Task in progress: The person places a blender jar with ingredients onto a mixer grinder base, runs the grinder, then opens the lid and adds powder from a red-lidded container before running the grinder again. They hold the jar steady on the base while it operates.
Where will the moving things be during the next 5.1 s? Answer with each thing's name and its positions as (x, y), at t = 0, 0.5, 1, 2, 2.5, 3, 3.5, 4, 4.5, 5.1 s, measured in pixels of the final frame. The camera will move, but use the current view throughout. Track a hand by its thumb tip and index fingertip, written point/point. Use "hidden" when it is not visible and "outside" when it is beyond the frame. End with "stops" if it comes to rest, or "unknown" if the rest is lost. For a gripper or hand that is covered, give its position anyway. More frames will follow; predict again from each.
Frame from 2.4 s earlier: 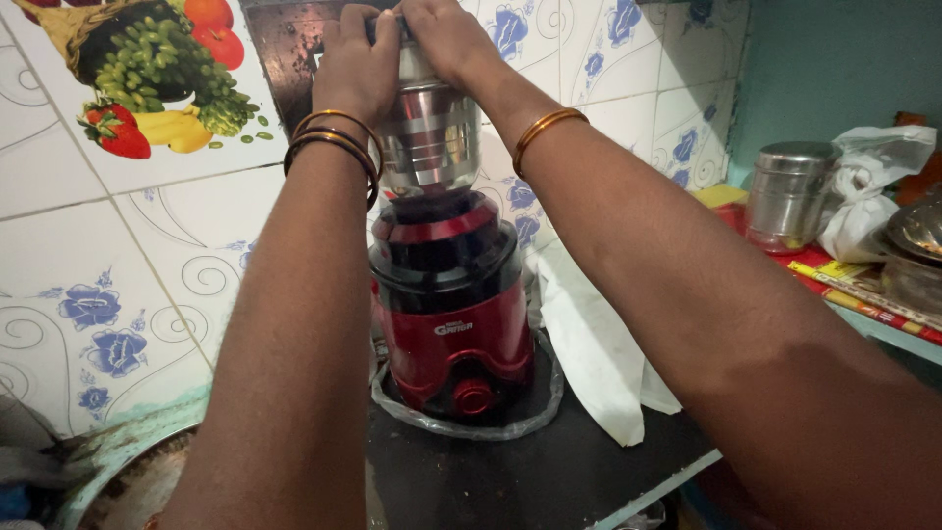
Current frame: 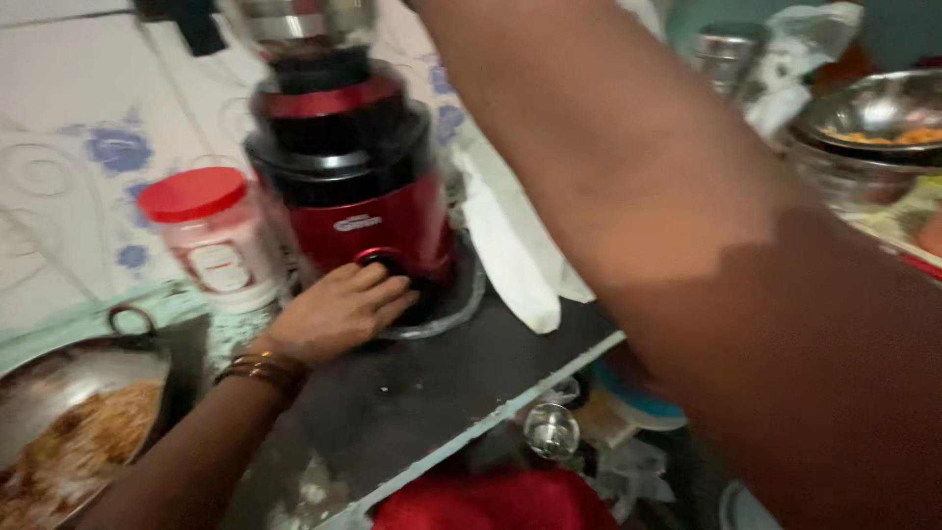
red mixer grinder control knob: (378, 268) (402, 273) (409, 308) stops
left hand: (376, 319)/(411, 290) (431, 314)/(421, 291) (343, 23)/outside outside outside outside outside outside stops

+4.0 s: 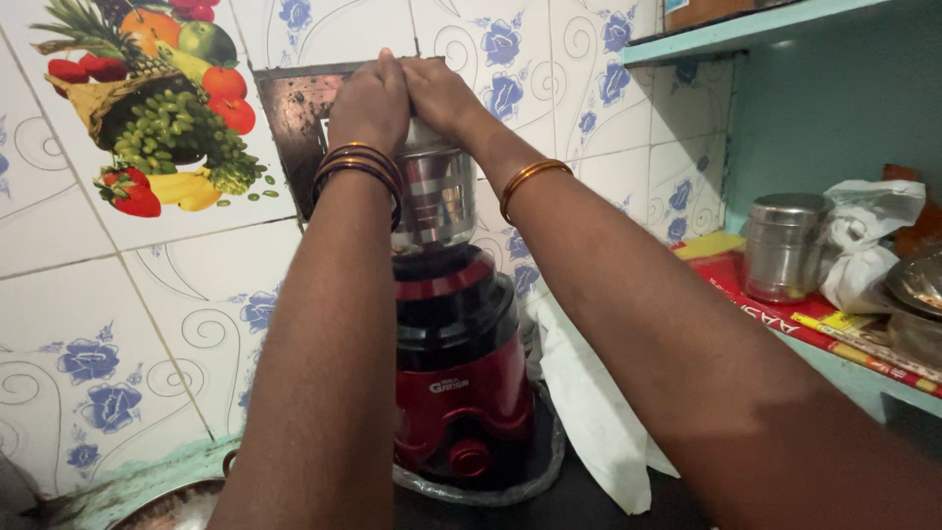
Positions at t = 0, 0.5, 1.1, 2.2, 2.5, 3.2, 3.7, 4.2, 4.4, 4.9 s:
right hand: (399, 64)/(387, 71) (398, 61)/(384, 74) (402, 62)/(388, 74) (403, 59)/(393, 85) (402, 60)/(388, 83) (401, 61)/(392, 69) (404, 69)/(403, 91) (403, 65)/(394, 73) (402, 62)/(392, 67) (406, 65)/(392, 84)

